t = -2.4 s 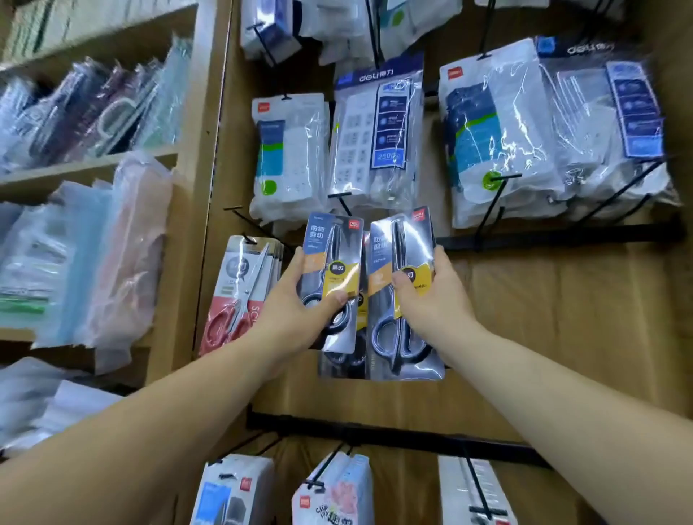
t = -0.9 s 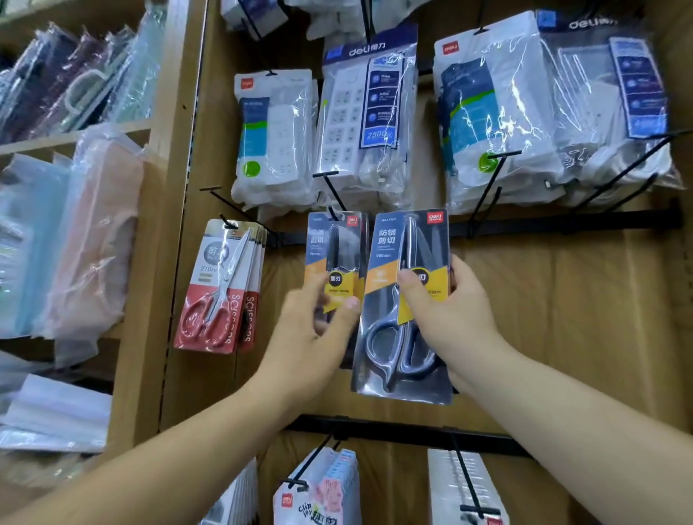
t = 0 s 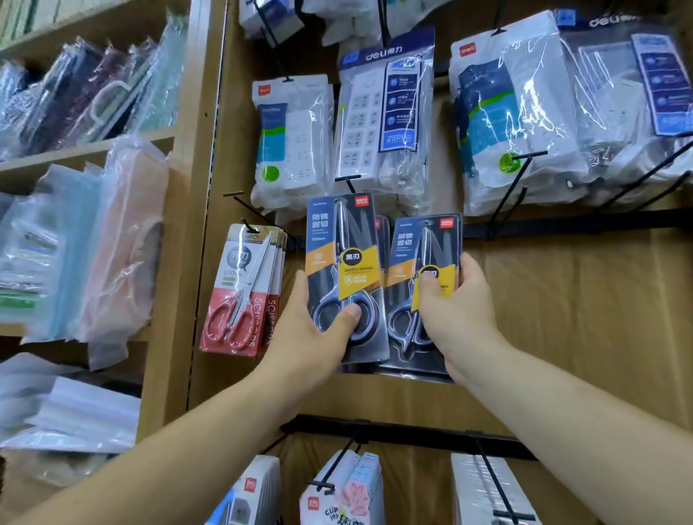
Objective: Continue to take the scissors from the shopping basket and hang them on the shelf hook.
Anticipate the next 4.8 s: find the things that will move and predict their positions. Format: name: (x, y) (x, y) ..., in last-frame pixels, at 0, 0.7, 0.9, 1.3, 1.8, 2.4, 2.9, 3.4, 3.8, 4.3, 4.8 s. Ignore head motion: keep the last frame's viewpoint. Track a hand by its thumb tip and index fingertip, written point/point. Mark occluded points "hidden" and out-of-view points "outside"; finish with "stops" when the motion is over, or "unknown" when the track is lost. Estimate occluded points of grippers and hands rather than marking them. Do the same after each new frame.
black scissors in dark blue and yellow pack: (346, 278) (354, 294) (352, 294) (351, 289) hidden hidden hidden hidden hidden hidden hidden
black scissors in dark blue and yellow pack: (422, 294) (432, 301) (427, 300) (412, 305) (356, 302) (350, 286) (349, 286) (340, 283) hidden hidden hidden
black scissors in dark blue and yellow pack: hidden hidden hidden hidden (395, 318) (397, 306) (425, 302) (383, 285) (354, 291) (357, 298) (345, 340)
left hand: (358, 303)/(329, 264) (357, 320)/(341, 268) (361, 322)/(332, 267) (360, 317)/(334, 291) (354, 358)/(339, 310) (334, 321)/(323, 272) (346, 309)/(325, 272) (337, 300)/(327, 280) (362, 330)/(345, 286) (366, 342)/(333, 290) outside
right hand: (423, 271)/(438, 251) (436, 283)/(460, 253) (428, 281)/(450, 252) (408, 284)/(430, 257) (393, 283)/(410, 266) (414, 284)/(428, 254) (450, 281)/(462, 248) (405, 265)/(419, 235) (372, 268)/(384, 245) (374, 325)/(378, 316) outside

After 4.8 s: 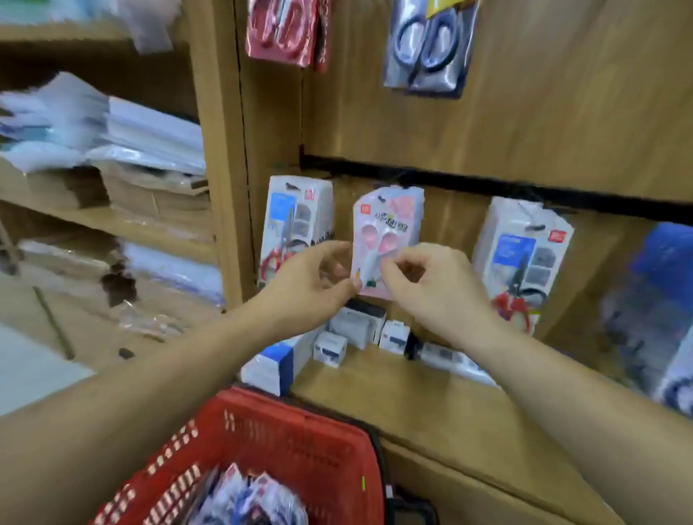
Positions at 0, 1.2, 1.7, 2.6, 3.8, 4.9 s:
black scissors in dark blue and yellow pack: hidden outside outside (237, 488) (327, 268) outside
black scissors in dark blue and yellow pack: hidden outside outside (252, 512) (411, 250) outside
left hand: (357, 279)/(351, 244) outside outside (242, 523)/(238, 486) (336, 287)/(290, 223) outside
right hand: (384, 259)/(397, 288) outside outside (241, 479)/(244, 468) (428, 202)/(420, 233) outside

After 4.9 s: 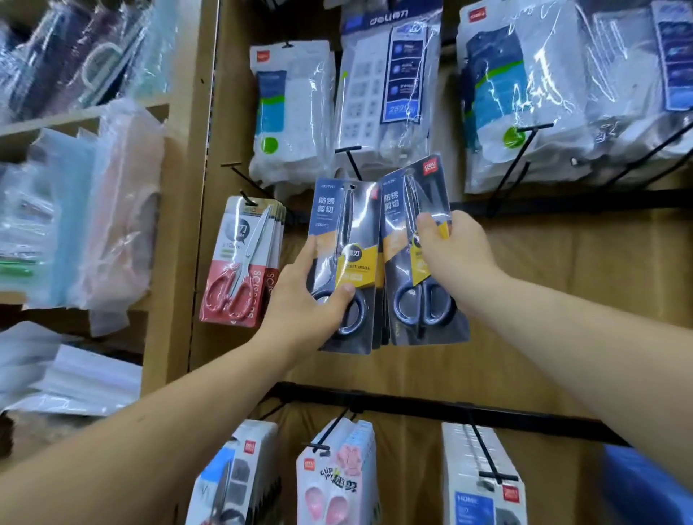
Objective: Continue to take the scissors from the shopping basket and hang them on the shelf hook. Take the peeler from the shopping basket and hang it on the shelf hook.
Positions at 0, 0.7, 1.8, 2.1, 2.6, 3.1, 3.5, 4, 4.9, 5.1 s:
black scissors in dark blue and yellow pack: (422, 254) (388, 266) (357, 265) (350, 266) stops
left hand: (354, 286)/(317, 230) (337, 264)/(329, 245) (365, 307)/(335, 252) (322, 426)/(302, 371) outside unknown
right hand: (427, 210)/(432, 236) (393, 222)/(397, 246) (371, 282)/(380, 268) (328, 405)/(348, 413) outside outside outside unknown

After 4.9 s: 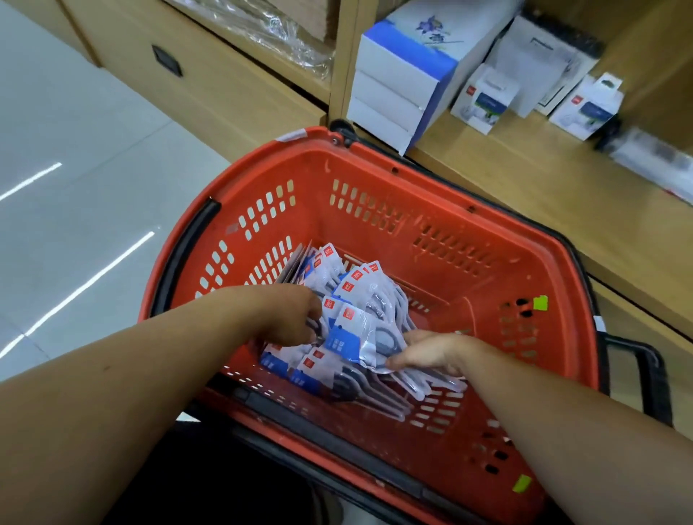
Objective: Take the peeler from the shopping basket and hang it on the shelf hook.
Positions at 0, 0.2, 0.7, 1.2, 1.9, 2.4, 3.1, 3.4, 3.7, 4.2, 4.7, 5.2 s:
grey scissors in white and blue pouch: (374, 344) (383, 329) (428, 284) (441, 268) outside outside hidden hidden hidden hidden hidden hidden
bunch of scissors in white and blue pouches: (381, 305) (379, 294) (380, 258) (406, 170) outside hidden hidden hidden hidden hidden hidden hidden
left hand: (315, 334)/(320, 322) (321, 333)/(325, 314) (397, 290)/(365, 343) (443, 232)/(438, 196) outside unknown
right hand: (381, 372)/(388, 357) (405, 351)/(402, 354) (426, 312)/(411, 300) (419, 293)/(418, 231) outside unknown

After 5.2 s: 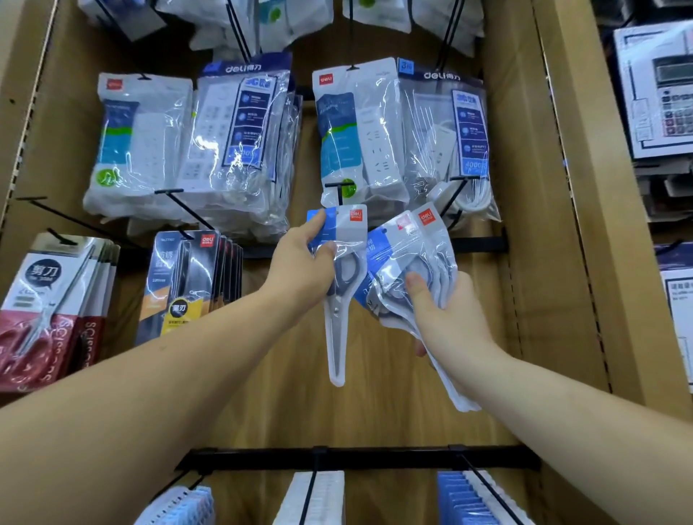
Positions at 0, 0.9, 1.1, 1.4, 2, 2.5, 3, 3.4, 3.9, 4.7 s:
grey scissors in white and blue pouch: (340, 279) (345, 282) (348, 287) (334, 293) (362, 328) stops
grey scissors in white and blue pouch: hidden (423, 291) (422, 295) (425, 309) (388, 316) (342, 295) (346, 281) (348, 290) (342, 282) (348, 293)
bunch of scissors in white and blue pouches: (412, 287) (447, 286) (449, 287) (455, 298) (424, 295) (430, 283) (434, 271) (440, 282) (439, 278) (459, 280)
left hand: (328, 242)/(318, 210) (330, 240)/(337, 202) (332, 246)/(336, 205) (327, 277)/(318, 243) (381, 287)/(376, 290) (336, 266)/(320, 231) (334, 256)/(342, 209) (335, 256)/(339, 208) (328, 249)/(328, 203) (362, 258)/(348, 250)
right hand: (413, 272)/(420, 274) (431, 270)/(438, 272) (429, 275)/(437, 277) (429, 289)/(444, 285) (406, 278)/(405, 285) (411, 273)/(418, 278) (418, 256)/(423, 270) (426, 271)/(429, 281) (422, 269)/(425, 276) (423, 270)/(446, 270)

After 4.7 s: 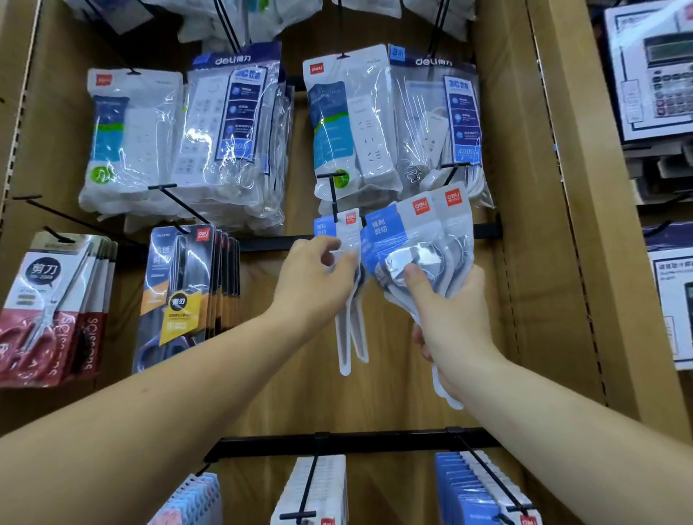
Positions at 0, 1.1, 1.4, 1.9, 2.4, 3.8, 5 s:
grey scissors in white and blue pouch: (414, 279) (335, 269) (341, 265) (341, 271) (339, 282) hidden hidden
grey scissors in white and blue pouch: hidden (391, 256) (393, 256) (391, 266) (399, 272) (343, 274) (339, 313)
grey scissors in white and blue pouch: hidden (430, 233) (434, 236) (430, 246) (440, 253) (409, 256) (327, 280)
bunch of scissors in white and blue pouches: (449, 265) hidden hidden hidden hidden (415, 267) (396, 286)
left hand: (355, 247)/(341, 239) (341, 239)/(311, 186) (348, 230)/(330, 188) (342, 240)/(328, 198) (343, 251)/(330, 211) (347, 258)/(327, 201) (338, 265)/(311, 214)
right hand: (414, 257)/(438, 256) (420, 245)/(425, 240) (422, 250)/(427, 245) (421, 260)/(424, 253) (431, 267)/(433, 261) (411, 253)/(414, 245) (399, 253)/(398, 262)

